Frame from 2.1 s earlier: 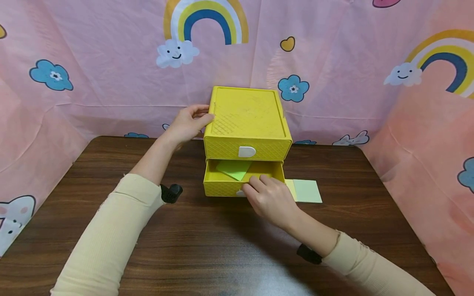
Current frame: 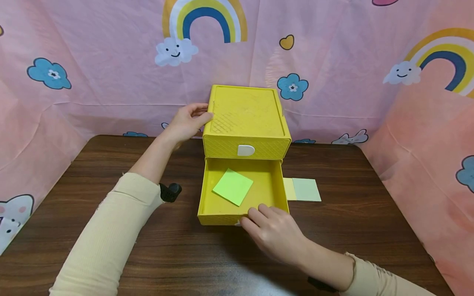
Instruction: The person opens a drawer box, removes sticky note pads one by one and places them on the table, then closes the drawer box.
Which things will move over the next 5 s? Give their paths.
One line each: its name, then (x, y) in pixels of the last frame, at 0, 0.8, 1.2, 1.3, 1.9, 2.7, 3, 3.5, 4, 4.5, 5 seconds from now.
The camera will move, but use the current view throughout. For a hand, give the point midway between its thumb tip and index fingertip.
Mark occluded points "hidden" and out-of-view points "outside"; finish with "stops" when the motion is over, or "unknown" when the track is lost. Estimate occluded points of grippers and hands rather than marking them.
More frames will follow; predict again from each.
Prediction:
right hand: (240, 220) (239, 229) (238, 232) (239, 233) (245, 235) (239, 236) (238, 234) (238, 228) (237, 218) (231, 209) (226, 199)

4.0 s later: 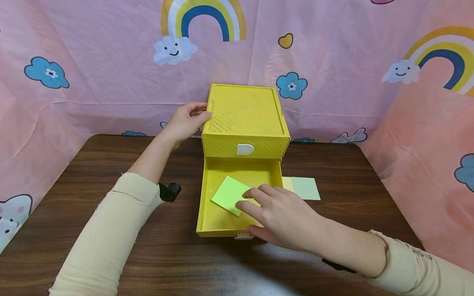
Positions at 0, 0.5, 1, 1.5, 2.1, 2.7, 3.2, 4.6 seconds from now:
right hand: (237, 217) (230, 208) (225, 198) (221, 188) (227, 195) (227, 198) (228, 197) (223, 195)

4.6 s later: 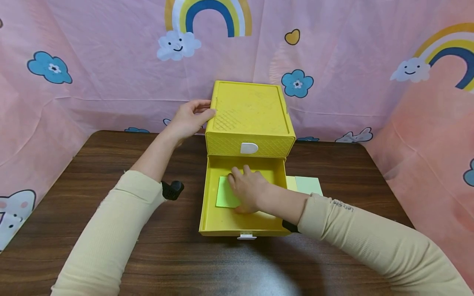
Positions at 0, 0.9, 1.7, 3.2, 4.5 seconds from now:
bright green sticky note pad: (233, 192) (236, 191) (247, 190) (282, 181) (305, 179)
right hand: (226, 194) (231, 190) (242, 188) (273, 180) (296, 180)

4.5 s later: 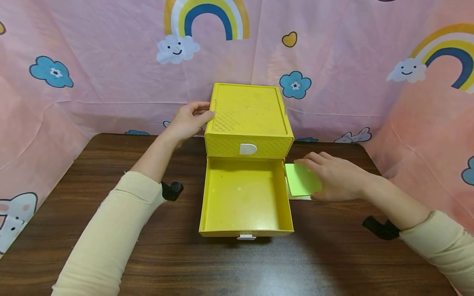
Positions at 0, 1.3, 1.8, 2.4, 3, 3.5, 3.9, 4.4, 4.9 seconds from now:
bright green sticky note pad: (304, 179) (322, 185) (329, 185) (332, 188) stops
right hand: (295, 180) (313, 184) (320, 185) (325, 187) (327, 189) (325, 190) stops

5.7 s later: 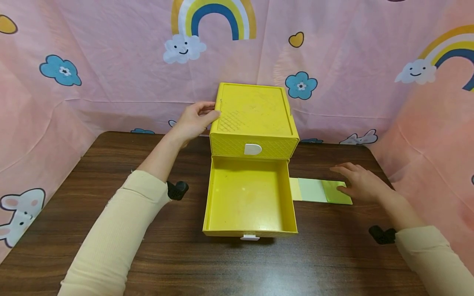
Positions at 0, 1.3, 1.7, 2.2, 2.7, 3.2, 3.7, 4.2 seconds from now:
right hand: (326, 179) (304, 177) (294, 184) (278, 203) (262, 223) (251, 235) (244, 241) (244, 236)

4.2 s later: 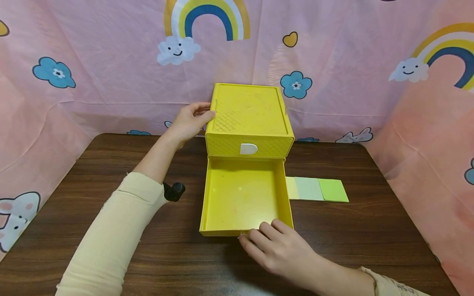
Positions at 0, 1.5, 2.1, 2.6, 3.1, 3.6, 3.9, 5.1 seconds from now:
yellow plastic drawer: (247, 197) (247, 198) (246, 196) (246, 191) (245, 183) (245, 178) (245, 175) (245, 168)
right hand: (240, 236) (238, 236) (240, 231) (239, 217) (239, 200) (240, 189) (240, 183) (240, 167)

